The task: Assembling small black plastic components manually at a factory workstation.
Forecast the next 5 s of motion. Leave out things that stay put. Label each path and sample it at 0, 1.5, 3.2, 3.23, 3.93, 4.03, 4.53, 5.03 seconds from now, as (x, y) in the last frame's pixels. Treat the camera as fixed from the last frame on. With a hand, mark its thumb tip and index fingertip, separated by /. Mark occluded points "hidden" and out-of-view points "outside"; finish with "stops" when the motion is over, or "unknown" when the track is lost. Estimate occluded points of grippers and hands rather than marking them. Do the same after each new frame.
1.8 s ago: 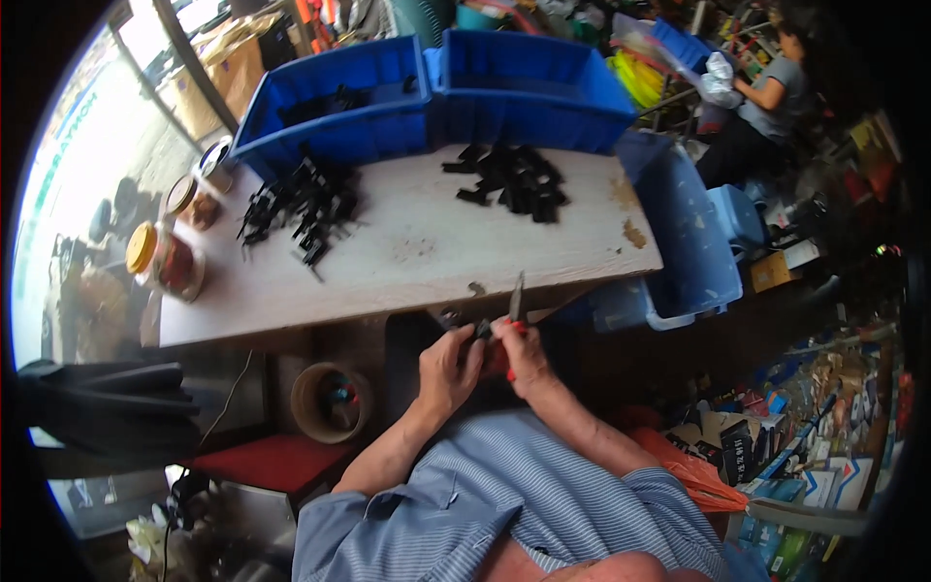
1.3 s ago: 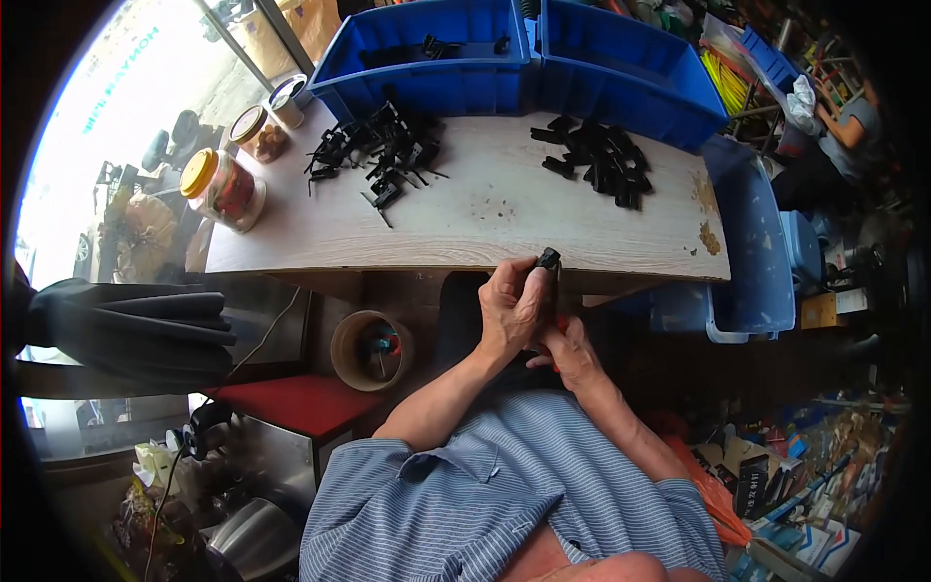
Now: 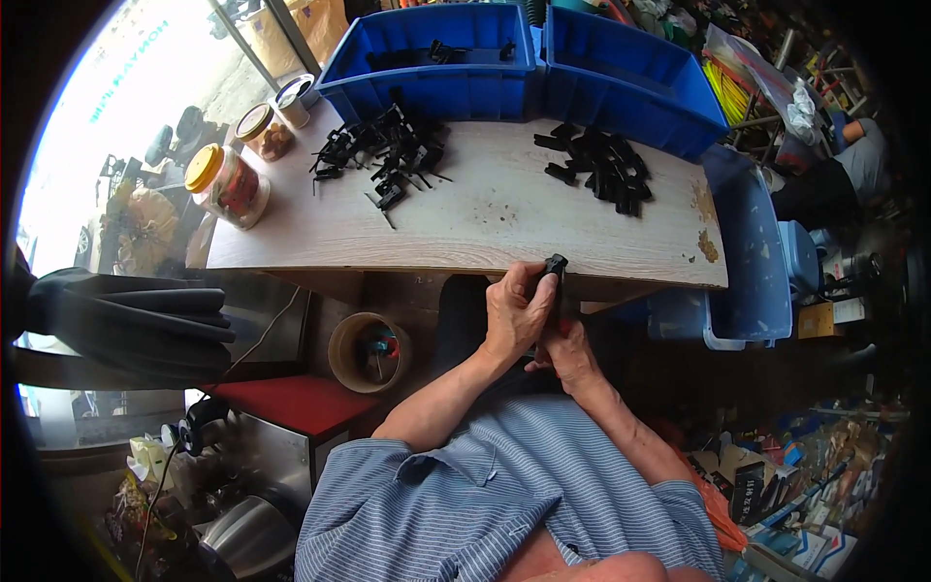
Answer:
red-handled scissors: (561, 322) (587, 307) (564, 322) (563, 323) (589, 308) (587, 310) (580, 314) (558, 320)
small black plastic component: (388, 196) (538, 295) hidden hidden (556, 327) (553, 328) (541, 287) (553, 266)
left hand: (551, 276)/(544, 269) (530, 303)/(532, 287) (539, 317)/(541, 326) (538, 317)/(540, 326) (550, 342)/(555, 310) (552, 341)/(553, 313) (541, 299)/(538, 285) (548, 276)/(545, 265)
right hand: (540, 316)/(534, 320) (563, 305)/(558, 313) (544, 326)/(544, 335) (544, 326)/(545, 335) (565, 306)/(564, 311) (563, 307)/(562, 311) (564, 320)/(558, 329) (545, 325)/(536, 316)

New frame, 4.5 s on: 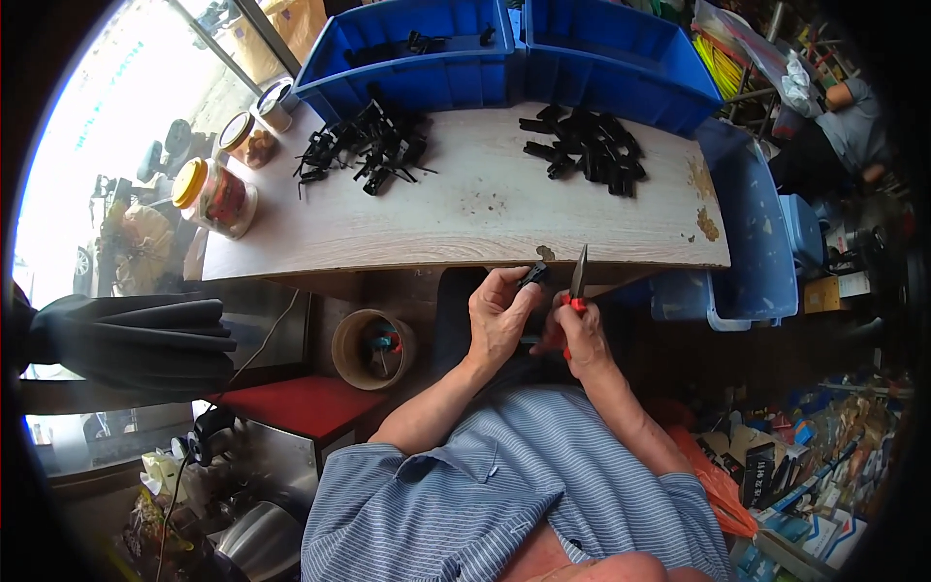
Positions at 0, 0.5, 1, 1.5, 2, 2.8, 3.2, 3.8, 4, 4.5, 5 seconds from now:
red-handled scissors: (576, 300) (554, 308) (553, 310) (557, 312) (575, 295) (582, 296) (577, 293) (580, 293) (586, 292) (586, 292) (577, 299)
small black plastic component: (534, 275) (544, 252) (544, 254) (549, 256) (577, 193) (569, 197) stops
small black plastic component: (375, 182) (375, 182) (375, 182) (375, 182) (375, 182) (386, 184) (436, 217) (538, 287) hidden hidden hidden
left hand: (534, 287)/(530, 273) (540, 264)/(535, 252) (541, 264)/(538, 254) (545, 268)/(543, 255) (579, 209)/(565, 185) (400, 203)/(397, 177) (451, 225)/(446, 197) (542, 284)/(536, 257) (544, 291)/(538, 262) (552, 288)/(561, 294) (552, 295)/(553, 303)
right hand: (560, 308)/(554, 317) (540, 314)/(531, 304) (536, 315)/(532, 303) (538, 323)/(531, 324) (560, 301)/(555, 298) (566, 302)/(561, 298) (560, 295)/(555, 296) (562, 292)/(559, 286) (566, 294)/(566, 281) (567, 295)/(569, 289) (556, 303)/(559, 303)

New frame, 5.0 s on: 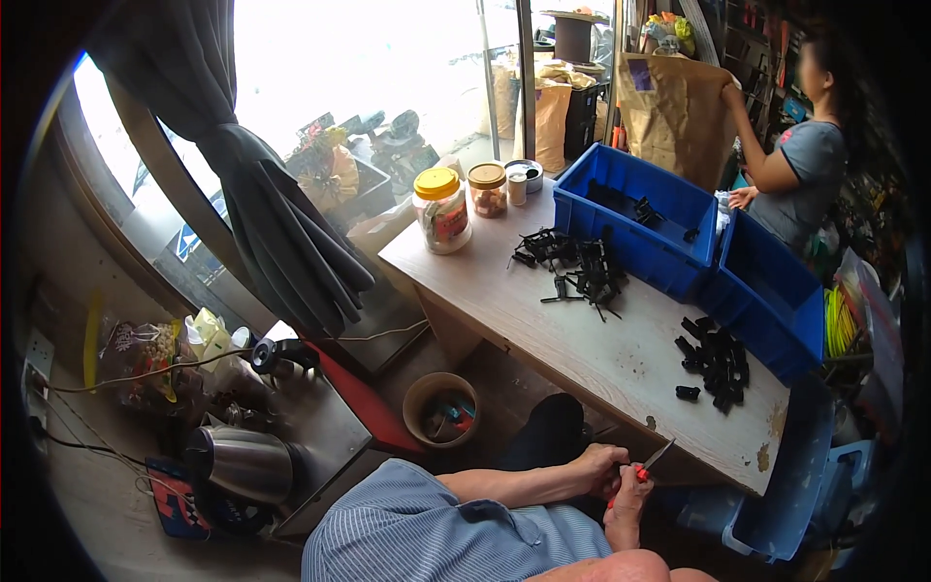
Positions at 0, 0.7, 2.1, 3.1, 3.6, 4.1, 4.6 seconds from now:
red-handled scissors: (643, 470) (653, 466) (633, 459) (624, 468) (641, 463) (647, 467) (650, 467)
small black plastic component: hidden (622, 472) (640, 409) (643, 425) (679, 403) (683, 393) (683, 393)
left hand: (628, 458)/(625, 464) (612, 473)/(631, 451) (633, 415)/(632, 409) (639, 430)/(637, 424) (678, 411)/(673, 398) (579, 298)/(581, 281) (554, 309)/(551, 295)
right hand: (628, 465)/(629, 466) (639, 456)/(637, 459) (616, 453)/(614, 448) (606, 461)/(600, 459) (630, 462)/(623, 460) (634, 463)/(629, 461) (636, 464)/(633, 462)

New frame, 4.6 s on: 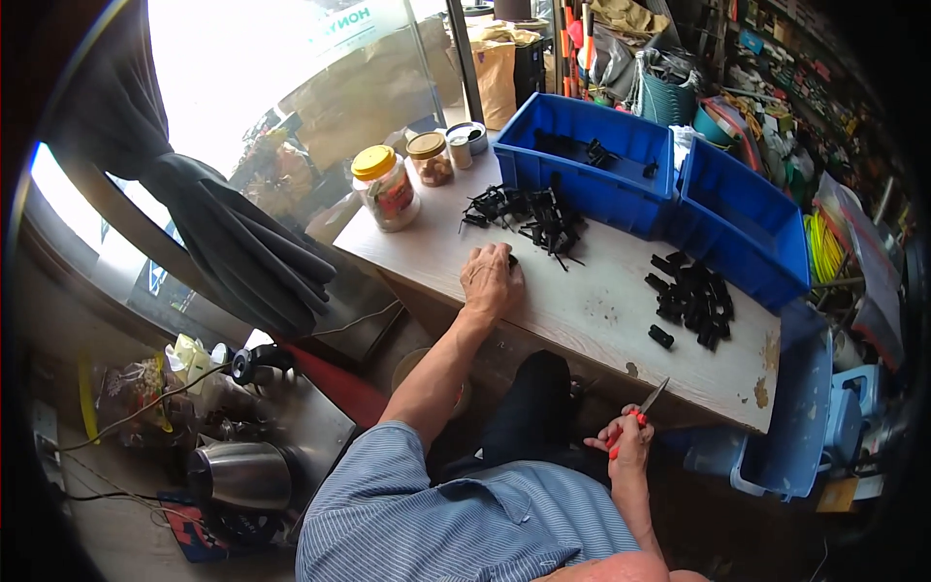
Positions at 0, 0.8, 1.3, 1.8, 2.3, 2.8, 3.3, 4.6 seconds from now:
small black plastic component: (511, 262) (568, 360) (600, 421) (606, 420) (601, 420) (605, 416) (609, 412) (603, 360)
left hand: (512, 267)/(507, 253) (609, 424)/(618, 400) (600, 402)/(599, 378) (603, 403)/(616, 404) (606, 402)/(606, 415) (611, 407)/(603, 421) (604, 413)/(617, 406) (601, 369)/(599, 361)
right hand: (625, 413)/(622, 411) (618, 412)/(618, 407) (619, 411)/(622, 407) (614, 415)/(616, 411) (612, 412)/(616, 410) (611, 415)/(612, 417) (628, 407)/(630, 406) (606, 411)/(602, 408)

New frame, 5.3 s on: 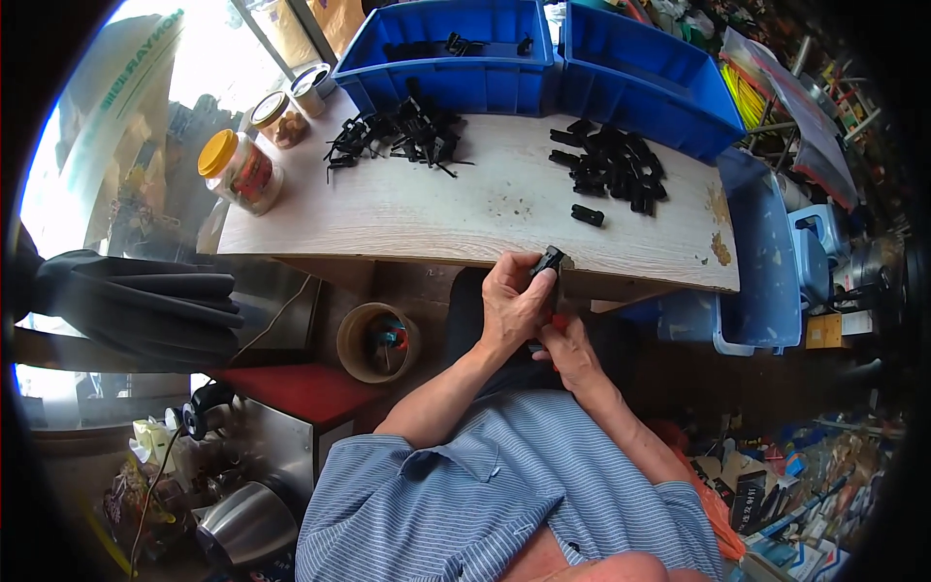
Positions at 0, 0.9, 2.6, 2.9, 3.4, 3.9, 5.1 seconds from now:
red-handled scissors: (556, 319) (557, 319) (590, 311) (590, 310) (602, 304) (596, 302) (579, 311)
left hand: (551, 271)/(542, 262) (552, 274)/(545, 268) (453, 161)/(439, 150) (464, 182)/(456, 172) (565, 317)/(564, 298) (552, 301)/(532, 269) (556, 306)/(558, 321)
right hand: (540, 321)/(535, 310) (541, 323)/(536, 315) (573, 313)/(570, 309) (572, 312)/(568, 310) (580, 300)/(580, 294) (572, 306)/(575, 297) (559, 314)/(563, 317)

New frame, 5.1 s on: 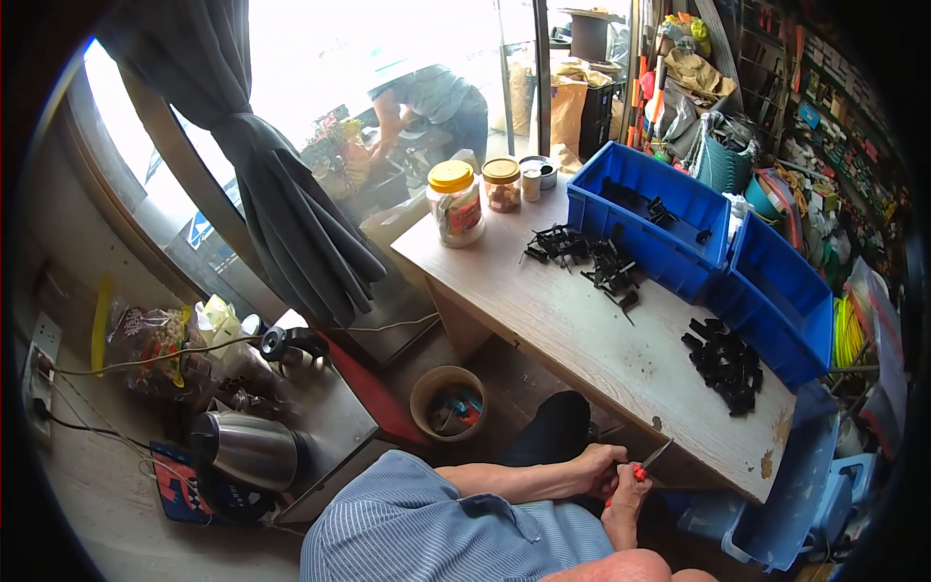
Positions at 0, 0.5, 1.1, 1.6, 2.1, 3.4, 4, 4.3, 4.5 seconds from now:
red-handled scissors: (640, 470) (658, 465) (649, 466) (644, 468) (628, 466) (623, 470) (644, 463) (649, 471) (649, 470)
small black plastic component: hidden (629, 459) (630, 441) (631, 425) (649, 422) (649, 427) (684, 402) hidden hidden
left hand: (626, 457)/(620, 469) (625, 454)/(635, 452) (612, 478)/(626, 456) (625, 432)/(627, 424) (642, 427)/(643, 418) (644, 432)/(644, 423) (679, 411)/(677, 397) (657, 326)/(652, 299) (632, 318)/(629, 301)
right hand: (624, 464)/(626, 468) (642, 456)/(642, 459) (633, 456)/(630, 458) (631, 459)/(622, 467) (616, 460)/(613, 454) (607, 464)/(609, 455) (633, 462)/(626, 461) (638, 466)/(632, 466) (637, 465)/(633, 464)

